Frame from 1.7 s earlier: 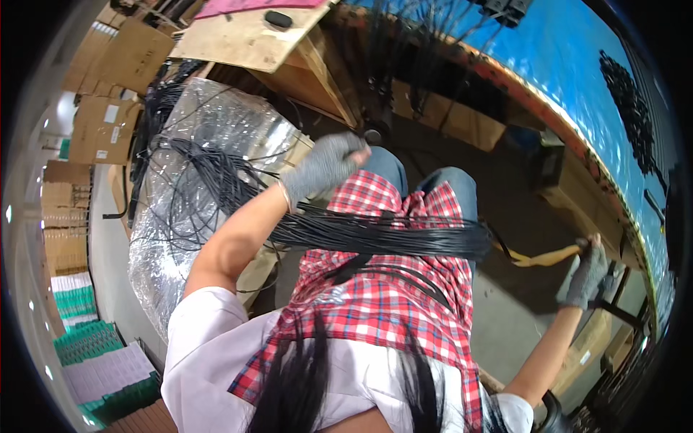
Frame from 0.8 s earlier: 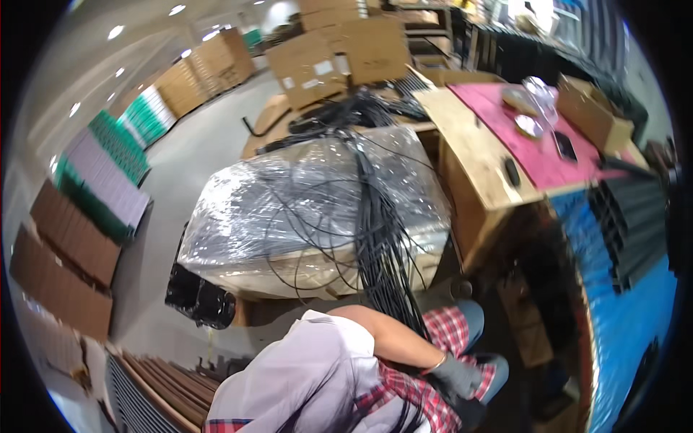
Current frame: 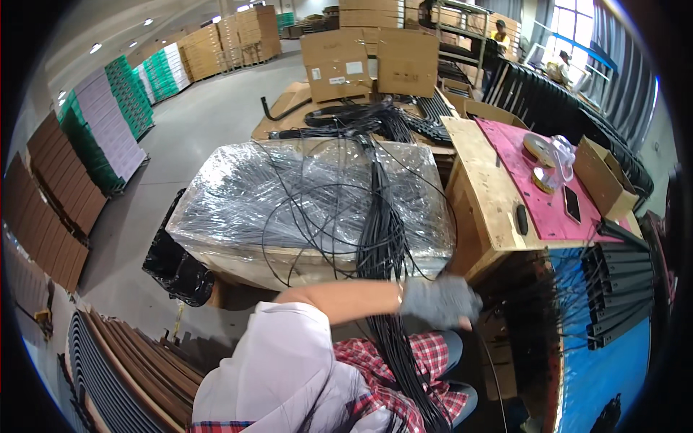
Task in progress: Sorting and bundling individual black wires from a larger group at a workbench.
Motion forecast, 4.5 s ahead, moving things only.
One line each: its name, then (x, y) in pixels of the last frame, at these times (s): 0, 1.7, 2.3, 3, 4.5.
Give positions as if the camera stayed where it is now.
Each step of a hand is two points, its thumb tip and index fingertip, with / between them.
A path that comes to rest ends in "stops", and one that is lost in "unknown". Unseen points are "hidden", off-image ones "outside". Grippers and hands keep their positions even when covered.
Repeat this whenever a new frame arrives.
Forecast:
single black wire: (484, 346) (502, 347) (516, 386) (533, 380) (499, 407)
black tape strip with yellow backing: hidden (509, 404) (499, 414) (513, 411) (484, 408)
left hand: (462, 328)/(463, 316) (489, 358)/(488, 358) (505, 399)/(498, 403) (524, 383)/(523, 375) (480, 403)/(482, 406)

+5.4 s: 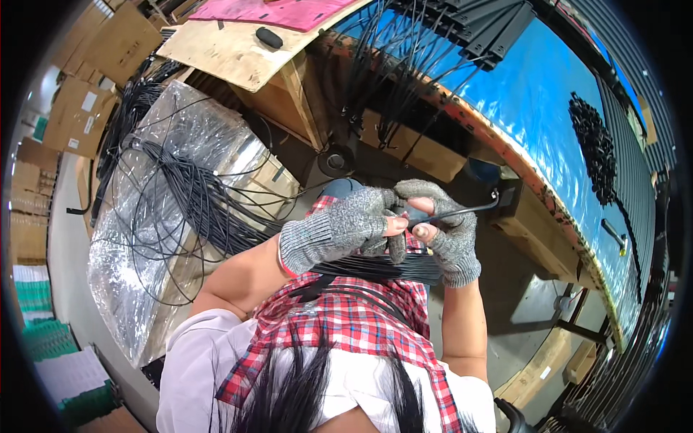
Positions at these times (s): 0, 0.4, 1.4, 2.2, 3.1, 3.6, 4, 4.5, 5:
single black wire: (435, 216) (445, 242) (412, 201) (435, 216) (431, 211) (435, 216) (400, 167) (401, 201) (391, 200)
black tape strip with yellow backing: (427, 248) (456, 227) (426, 240) (412, 254) (434, 242) (454, 250) (438, 246) (447, 243) (455, 240)
left hand: (407, 226)/(413, 221) (395, 228)/(407, 199) (398, 209)/(396, 203) (395, 239)/(387, 244) (410, 214)/(410, 225) (383, 225)/(379, 236) (379, 195)/(387, 204) (384, 210)/(394, 219) (362, 212)/(367, 212)
right hand: (415, 236)/(411, 205) (397, 235)/(397, 218) (428, 196)/(424, 199) (405, 231)/(408, 231) (461, 195)/(442, 208) (551, 207)/(531, 220) (443, 217)/(426, 210) (415, 216)/(412, 200) (398, 243)/(391, 245)

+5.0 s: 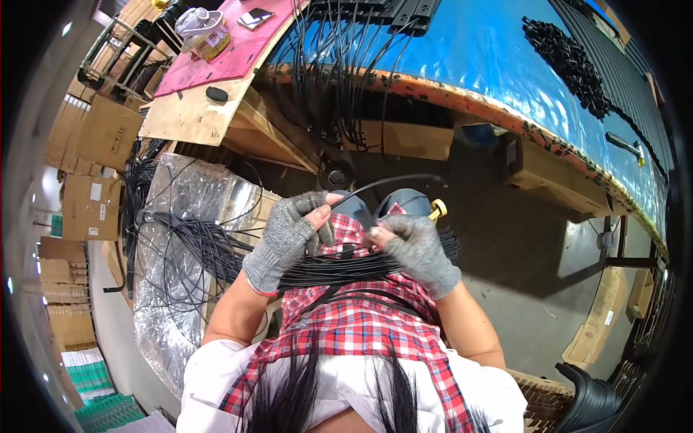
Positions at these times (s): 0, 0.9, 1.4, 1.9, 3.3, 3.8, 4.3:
single black wire: (355, 193) (377, 196) (389, 197) (399, 211) hidden (405, 178) (361, 214)
black tape strip with yellow backing: (436, 210) (437, 210) (438, 209) (430, 210) (384, 244) hidden hidden
left hand: (328, 213)/(337, 211) (355, 212)/(366, 211) (356, 220)/(368, 210) (377, 227)/(388, 218) (367, 192)/(377, 171) (372, 234)/(371, 246) (344, 224)/(339, 212)
right hand: (375, 231)/(373, 236) (387, 222)/(380, 227) (387, 235)/(382, 236) (390, 241)/(385, 233) (368, 190)/(367, 187) (373, 210)/(376, 218) (379, 195)/(376, 200)

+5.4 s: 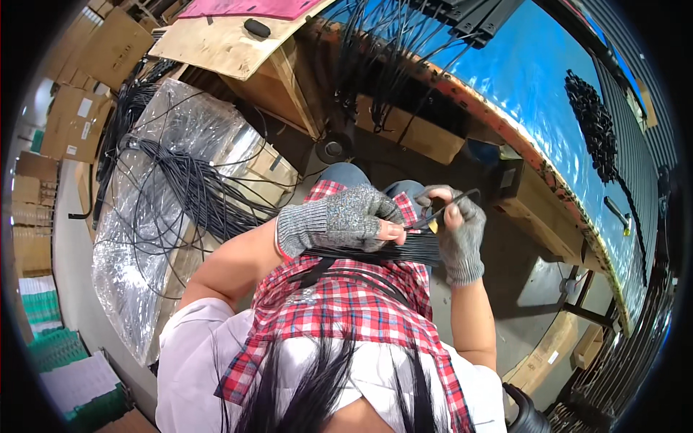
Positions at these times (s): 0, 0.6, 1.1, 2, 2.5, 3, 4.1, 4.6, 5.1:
single black wire: (422, 222) (412, 190) (347, 154) (300, 162) (328, 167) (328, 180) hidden hidden (301, 134)
black tape strip with yellow backing: (432, 225) (452, 214) (424, 195) (354, 180) (356, 181) (342, 186) (322, 192) (314, 175) (308, 159)
left hand: (400, 233)/(397, 240) (374, 211)/(365, 218) (327, 160)/(332, 179) (281, 174)/(291, 185) (306, 186)/(315, 180) (305, 183)/(314, 181) (309, 129)/(314, 125) (317, 160)/(311, 144) (279, 165)/(289, 191)
right hand: (444, 211)/(433, 206) (483, 166)/(474, 172) (351, 188)/(343, 181) (308, 208)/(311, 210) (329, 198)/(322, 200) (323, 189)/(320, 173) (305, 121)/(306, 127) (305, 129)/(326, 141) (287, 136)/(287, 140)

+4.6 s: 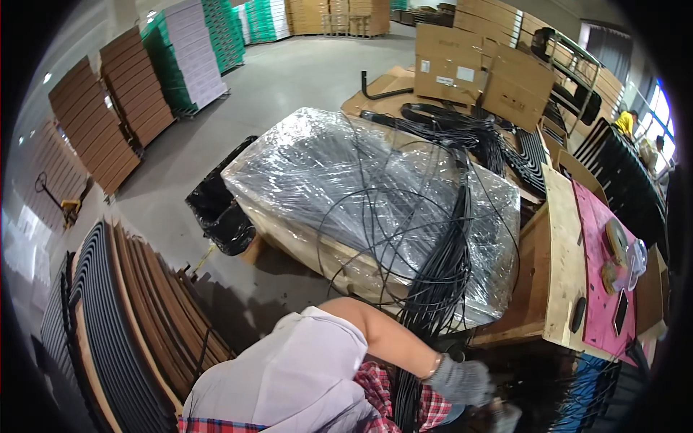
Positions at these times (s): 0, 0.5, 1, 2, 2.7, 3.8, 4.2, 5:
single black wire: hidden (506, 416) (536, 381) (476, 424) (519, 395) (493, 369) (501, 359) (484, 372)
black tape strip with yellow backing: (469, 415) (480, 405) (490, 395) (484, 409) hidden (465, 389) (461, 384) (467, 377)
left hand: (475, 403)/(487, 393) (485, 408)/(464, 415) (490, 384)/(497, 376) (466, 418)/(452, 418) (487, 381)/(472, 380) (487, 365)/(472, 373) (495, 360)/(484, 371) (469, 367)/(472, 366)
right hand: (503, 397)/(492, 411) (504, 405)/(500, 399) (511, 380)/(501, 387) (488, 425)/(483, 421) (516, 396)/(507, 395) (496, 383)/(490, 371) (480, 379)/(473, 372) (468, 381)/(460, 381)

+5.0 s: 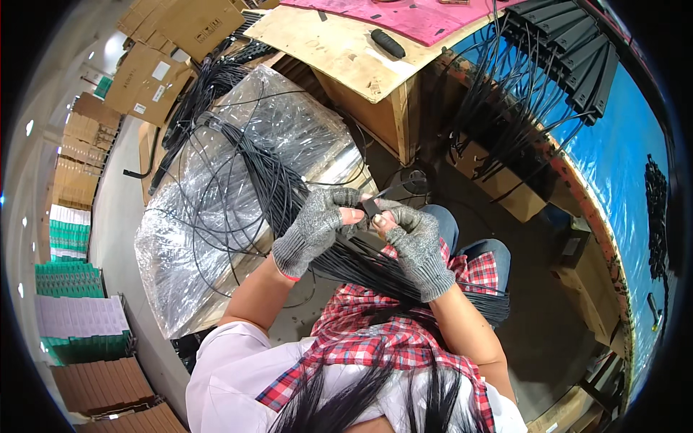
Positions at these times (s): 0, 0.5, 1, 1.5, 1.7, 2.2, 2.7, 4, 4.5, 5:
single black wire: (381, 194) (385, 211) (389, 204) (393, 198) (389, 182) (393, 172) (399, 154) hidden (411, 169) (352, 105)
black tape strip with yellow backing: (374, 219) (386, 232) hidden hidden hidden (356, 234) (400, 223) hidden (391, 218) (438, 214)
left hand: (360, 213)/(369, 205) (367, 213)/(370, 218) (348, 193)/(358, 192) (336, 206)/(331, 189) (340, 198)/(328, 164) (336, 192)/(329, 153) (361, 204)/(370, 183) (361, 216)/(371, 213) (355, 191)/(374, 179) (320, 105)/(321, 109)
right hand: (378, 221)/(375, 228) (385, 211)/(377, 205) (372, 223)/(362, 204) (350, 215)/(352, 203) (348, 198)/(362, 178) (339, 199)/(341, 183) (352, 194)/(362, 187) (373, 204)/(373, 199) (409, 211)/(412, 211) (524, 197)/(519, 202)

